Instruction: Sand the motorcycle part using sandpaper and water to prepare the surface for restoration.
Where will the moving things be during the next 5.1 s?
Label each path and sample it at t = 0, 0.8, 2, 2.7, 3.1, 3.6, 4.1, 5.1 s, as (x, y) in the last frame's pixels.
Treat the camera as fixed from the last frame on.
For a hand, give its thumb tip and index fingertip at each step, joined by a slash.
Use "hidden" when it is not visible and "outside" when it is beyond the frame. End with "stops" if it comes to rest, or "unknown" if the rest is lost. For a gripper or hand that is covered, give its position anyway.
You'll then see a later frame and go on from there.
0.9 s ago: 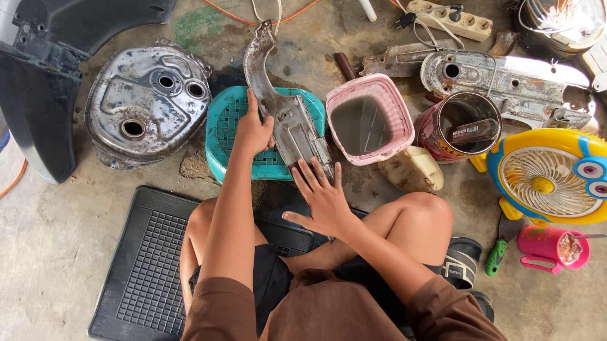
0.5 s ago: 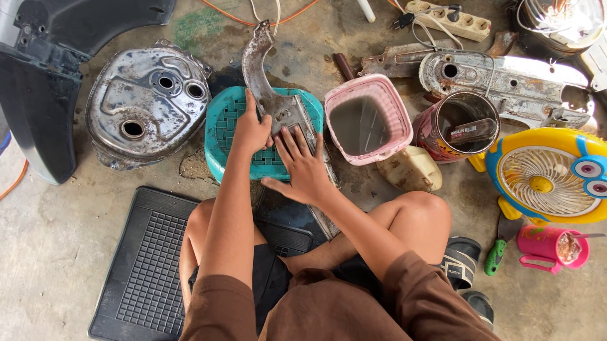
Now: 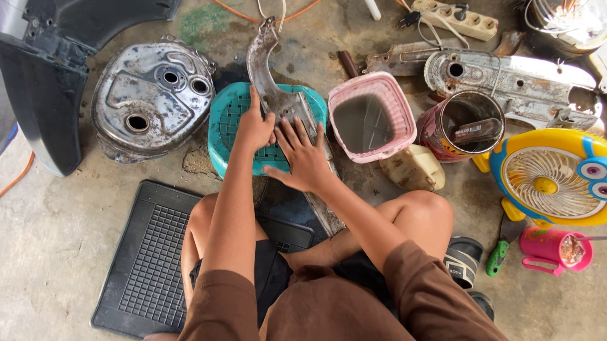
small dark piece of sandpaper: (303, 134) (306, 142) (331, 169) (326, 161) (324, 154) (312, 134) (324, 157) (313, 135)
right hand: (265, 173)/(277, 132) (271, 183)/(281, 139) (292, 198)/(311, 158) (289, 205)/(309, 161) (287, 200)/(305, 154) (275, 172)/(294, 131) (285, 197)/(305, 155) (273, 174)/(295, 135)

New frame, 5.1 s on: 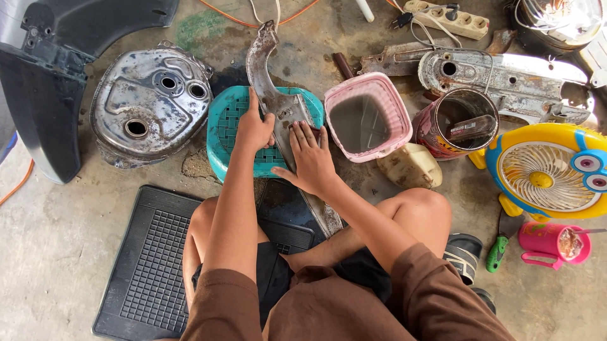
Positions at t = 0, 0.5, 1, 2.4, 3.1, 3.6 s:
small dark piece of sandpaper: (310, 134) (316, 143) (327, 163) (318, 145) (317, 143) (332, 181)
right hand: (272, 174)/(292, 135) (276, 181)/(297, 141) (286, 202)/(305, 162) (279, 184)/(298, 146) (279, 181)/(297, 143) (298, 219)/(312, 179)

